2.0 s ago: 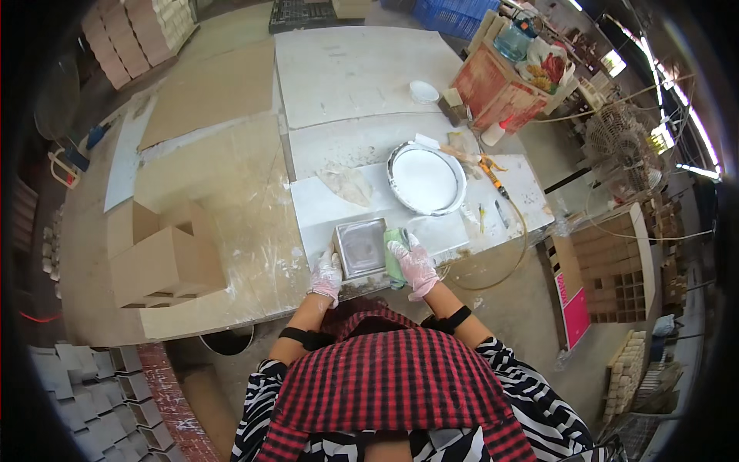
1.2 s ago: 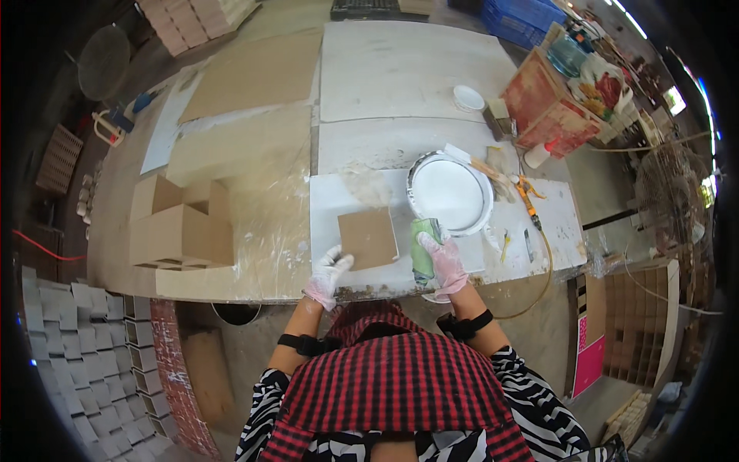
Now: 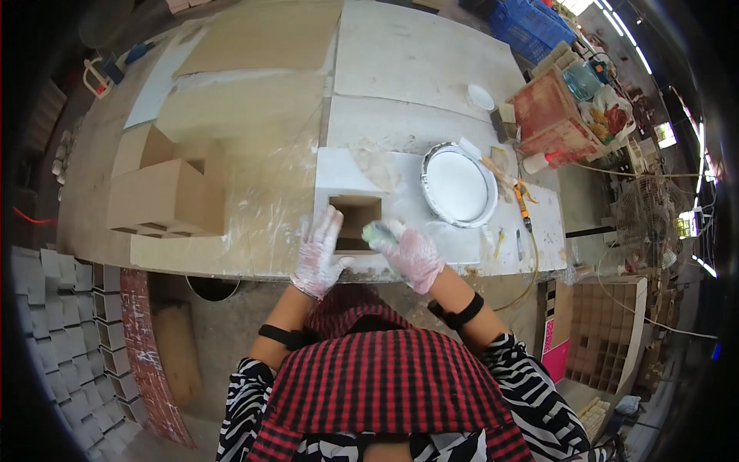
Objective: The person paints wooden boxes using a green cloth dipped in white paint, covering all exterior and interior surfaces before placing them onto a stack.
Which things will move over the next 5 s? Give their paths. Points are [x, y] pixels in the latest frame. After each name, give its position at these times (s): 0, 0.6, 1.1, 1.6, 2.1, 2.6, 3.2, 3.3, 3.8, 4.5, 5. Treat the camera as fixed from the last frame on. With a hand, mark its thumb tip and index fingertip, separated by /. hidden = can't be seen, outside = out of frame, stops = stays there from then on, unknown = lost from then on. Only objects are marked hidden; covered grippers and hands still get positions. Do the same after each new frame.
rolled green cloth: [378, 236] [371, 249] [374, 222] [331, 200] [322, 202] [346, 192] [359, 204] [377, 206] [414, 237] [432, 232] [378, 190]
left hand: [352, 259]/[339, 216] [347, 255]/[324, 209] [353, 268]/[349, 237] [368, 261]/[376, 239] [365, 261]/[374, 241] [363, 260]/[372, 241] [357, 260]/[366, 243] [360, 260]/[369, 242] [362, 255]/[361, 229] [349, 247]/[349, 237] [362, 259]/[365, 247]
right hand: [372, 242]/[374, 228] [373, 268]/[365, 256] [375, 236]/[363, 230] [336, 203]/[326, 200] [330, 206]/[321, 199] [354, 198]/[353, 186] [369, 205]/[366, 199] [379, 212]/[375, 203] [410, 240]/[408, 226] [432, 225]/[431, 211] [378, 213]/[370, 196]

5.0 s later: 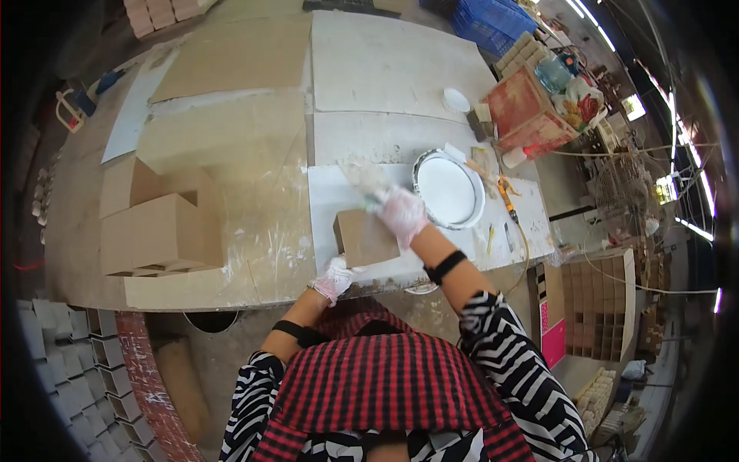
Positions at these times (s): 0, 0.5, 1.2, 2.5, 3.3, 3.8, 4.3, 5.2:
open square wooden box: [366, 237] [365, 241] [363, 236] [362, 238] [356, 240] [364, 227] [378, 223] [375, 221]
rolled green cloth: [374, 202] [353, 216] [406, 250] [381, 229] [449, 198] [468, 205] [453, 209] [366, 220]
left hand: [364, 271]/[365, 259] [365, 272]/[366, 260] [362, 270]/[363, 261] [359, 272]/[355, 261] [331, 229]/[342, 228] [343, 218]/[358, 211] [358, 219]/[375, 214] [357, 204]/[373, 202]
right hand: [377, 224]/[367, 209] [359, 225]/[343, 220] [408, 260]/[402, 253] [388, 244]/[374, 235] [446, 203]/[452, 196] [464, 190]/[462, 192] [451, 194]/[444, 195] [391, 240]/[367, 231]

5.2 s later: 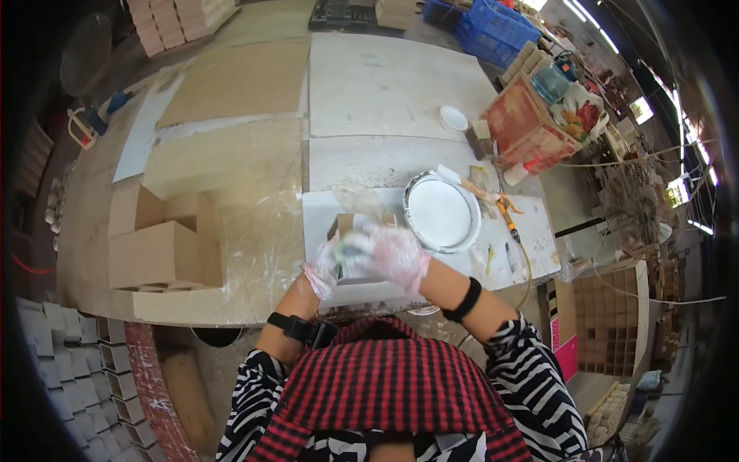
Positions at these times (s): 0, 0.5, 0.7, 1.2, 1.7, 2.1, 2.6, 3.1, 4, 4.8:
open square wooden box: [364, 247] [368, 248] [349, 243] [341, 236] [335, 226] [322, 222] [341, 231] [348, 237] [350, 241] [344, 226]
rolled green cloth: [350, 247] [359, 202] [375, 253] [360, 269] [380, 214] [366, 223] [333, 270] [330, 272] [393, 198] [352, 251]
left hand: [345, 231]/[362, 228] [343, 226]/[363, 226] [326, 220]/[351, 216] [316, 216]/[341, 211] [312, 211]/[337, 199] [299, 210]/[324, 198] [322, 213]/[353, 208] [337, 224]/[362, 220] [329, 235]/[349, 226] [321, 221]/[350, 216]
right hand: [374, 266]/[350, 258] [369, 222]/[362, 205] [378, 267]/[368, 255] [376, 283]/[357, 281] [369, 231]/[372, 213] [355, 237]/[358, 220] [350, 274]/[335, 267] [353, 274]/[330, 272] [390, 180]/[392, 165] [358, 267]/[353, 249]

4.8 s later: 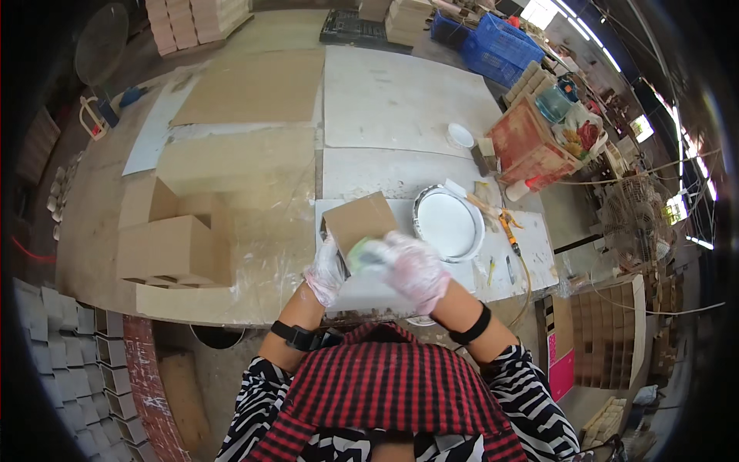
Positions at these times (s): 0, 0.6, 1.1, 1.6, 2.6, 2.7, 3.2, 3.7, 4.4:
open square wooden box: [360, 231] [356, 224] [350, 233] [370, 247] [360, 255] [361, 257] [366, 259] [371, 264] [357, 242]
rolled green cloth: [367, 254] [402, 225] [392, 235] [365, 229] [375, 235] [387, 206] [395, 207] [363, 214] [402, 212]
left hand: [338, 225]/[366, 221] [336, 216]/[360, 210] [328, 219]/[349, 214] [350, 221]/[375, 223] [347, 229]/[373, 227] [348, 231]/[372, 227] [353, 235]/[377, 235] [364, 240]/[384, 237] [347, 238]/[360, 230]
right hand: [372, 269]/[369, 253] [393, 238]/[398, 223] [388, 247]/[387, 232] [388, 250]/[363, 230] [385, 254]/[366, 246] [395, 227]/[379, 211] [388, 229]/[382, 213] [366, 236]/[352, 227] [399, 198]/[402, 184]

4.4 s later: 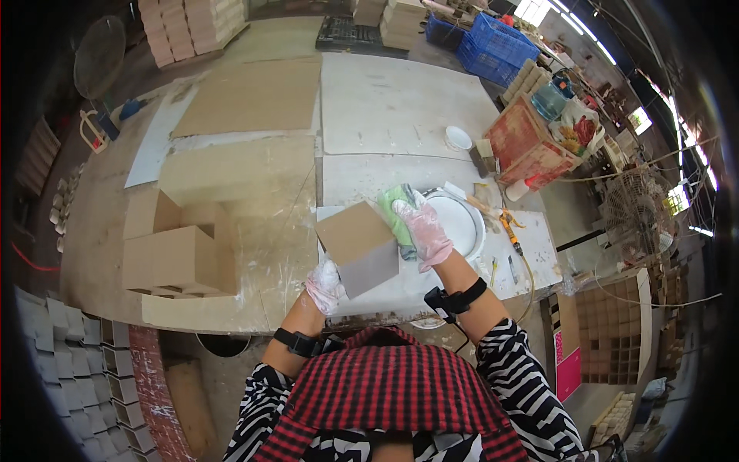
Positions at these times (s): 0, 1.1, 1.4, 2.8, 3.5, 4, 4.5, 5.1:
open square wooden box: [358, 248] [345, 231] [344, 237] [380, 263] [363, 260] [357, 252] [358, 260] [376, 264]
rolled green cloth: [401, 217] [364, 250] [392, 235] [367, 202] [398, 225] [383, 258] [353, 244] [363, 207]
left hand: [347, 245]/[361, 236] [318, 222]/[349, 212] [310, 221]/[344, 212] [361, 233]/[386, 235] [344, 235]/[369, 231] [351, 230]/[377, 225] [355, 237]/[375, 231] [362, 238]/[381, 234]
right hand: [397, 203]/[400, 189] [373, 257]/[367, 245] [388, 246]/[389, 230] [366, 224]/[353, 214] [390, 218]/[394, 203] [387, 274]/[374, 263] [370, 255]/[353, 247] [368, 235]/[350, 224]

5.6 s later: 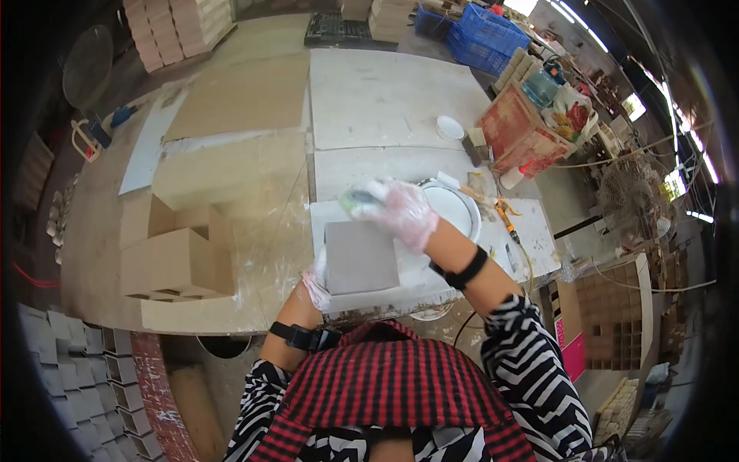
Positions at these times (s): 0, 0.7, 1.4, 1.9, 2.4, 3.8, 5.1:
open square wooden box: [360, 256] [336, 240] [359, 253] [351, 244] [342, 241] [346, 246] [361, 252]
rolled green cloth: [360, 203] [369, 219] [358, 207] [397, 219] [393, 243] [393, 212] [323, 231]
left hand: [349, 230]/[370, 224] [319, 215]/[344, 209] [340, 229]/[363, 228] [345, 242]/[348, 219] [324, 228]/[345, 218] [346, 267]/[346, 238] [340, 235]/[364, 229]
right hand: [371, 231]/[349, 216] [362, 244]/[354, 224] [364, 222]/[354, 203] [399, 202]/[395, 193] [397, 226]/[390, 215] [389, 201]/[387, 188] [327, 248]/[313, 238]

